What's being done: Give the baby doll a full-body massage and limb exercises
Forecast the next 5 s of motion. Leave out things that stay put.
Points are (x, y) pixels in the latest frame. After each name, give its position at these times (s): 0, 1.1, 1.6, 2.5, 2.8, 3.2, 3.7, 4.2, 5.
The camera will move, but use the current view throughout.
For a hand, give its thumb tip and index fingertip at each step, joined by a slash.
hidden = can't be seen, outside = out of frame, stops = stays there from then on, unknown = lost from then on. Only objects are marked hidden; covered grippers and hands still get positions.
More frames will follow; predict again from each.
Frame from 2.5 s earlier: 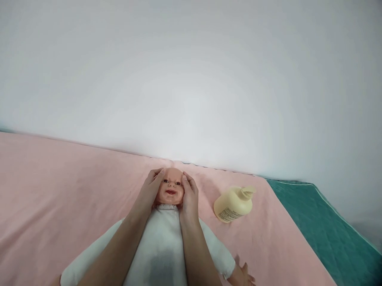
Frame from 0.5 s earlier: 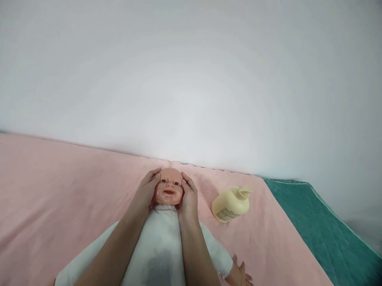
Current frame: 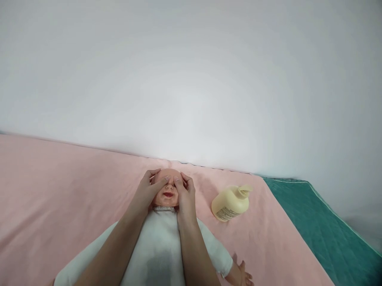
baby doll in white outfit: (160, 246) (154, 258) (156, 257) (156, 258) (157, 256) (157, 254) (156, 254) (157, 254) (158, 251)
left hand: (169, 174)/(161, 170) (162, 190)/(156, 176) (163, 198)/(154, 177) (163, 199)/(152, 176) (161, 196)/(152, 176) (152, 189)/(152, 176) (163, 196)/(152, 176) (153, 191)/(151, 176) (158, 193)/(151, 176)
right hand: (176, 177)/(180, 173) (180, 189)/(183, 178) (168, 201)/(182, 179) (170, 199)/(183, 178) (173, 197)/(183, 178) (182, 193)/(184, 179) (169, 200)/(183, 179) (183, 192)/(183, 180) (178, 195)/(183, 179)

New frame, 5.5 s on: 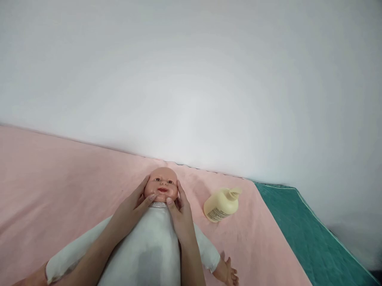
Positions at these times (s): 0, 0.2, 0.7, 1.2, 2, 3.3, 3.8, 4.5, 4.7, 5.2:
baby doll in white outfit: (150, 246) (150, 247) (150, 245) (150, 244) (151, 243) (150, 246) (146, 253) (148, 265) stops
left hand: (154, 192)/(148, 175) (159, 198)/(149, 176) (151, 191)/(147, 175) (158, 195)/(147, 176) (147, 187)/(147, 176) (147, 186)/(147, 175) (148, 186)/(149, 175) (146, 190)/(145, 174) (151, 193)/(153, 178) (200, 194)/(194, 212)
right hand: (169, 195)/(178, 179) (164, 199)/(178, 180) (176, 193)/(179, 180) (166, 197)/(179, 180) (178, 191)/(178, 180) (178, 191)/(178, 180) (179, 190)/(177, 179) (216, 214)/(209, 193) (251, 220)/(238, 201) (246, 221)/(246, 192)

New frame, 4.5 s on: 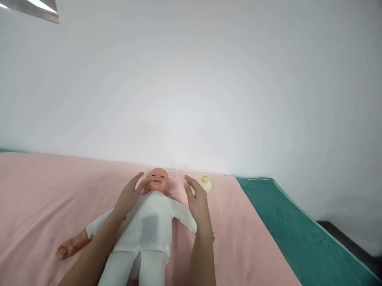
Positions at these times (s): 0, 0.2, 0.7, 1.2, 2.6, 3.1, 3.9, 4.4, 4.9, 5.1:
left hand: (145, 179)/(143, 172) (148, 177)/(149, 172) (178, 174)/(176, 187) (204, 167)/(204, 177) (156, 240)/(163, 189) (153, 245)/(168, 226) (131, 203)/(135, 194) (153, 238)/(161, 232) (144, 209)/(148, 195) (132, 205)/(135, 196)
right hand: (187, 182)/(185, 174) (204, 181)/(200, 175) (210, 189)/(209, 172) (202, 187)/(206, 170) (165, 192)/(146, 176) (193, 217)/(172, 213) (137, 229)/(131, 221) (164, 206)/(165, 195) (157, 215)/(151, 205) (133, 240)/(121, 241)

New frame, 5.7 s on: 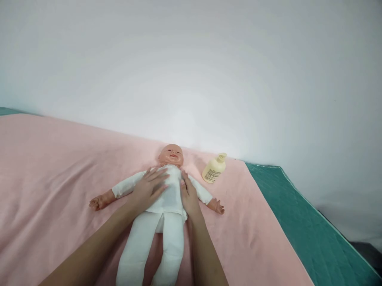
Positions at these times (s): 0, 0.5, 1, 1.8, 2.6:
left hand: (166, 185)/(171, 176) (169, 187)/(175, 175) (149, 177)/(153, 168) (173, 197)/(180, 186) (133, 194)/(142, 188)
right hand: (182, 179)/(182, 170) (185, 178)/(184, 169) (163, 193)/(158, 183) (191, 176)/(184, 169) (201, 205)/(202, 197)

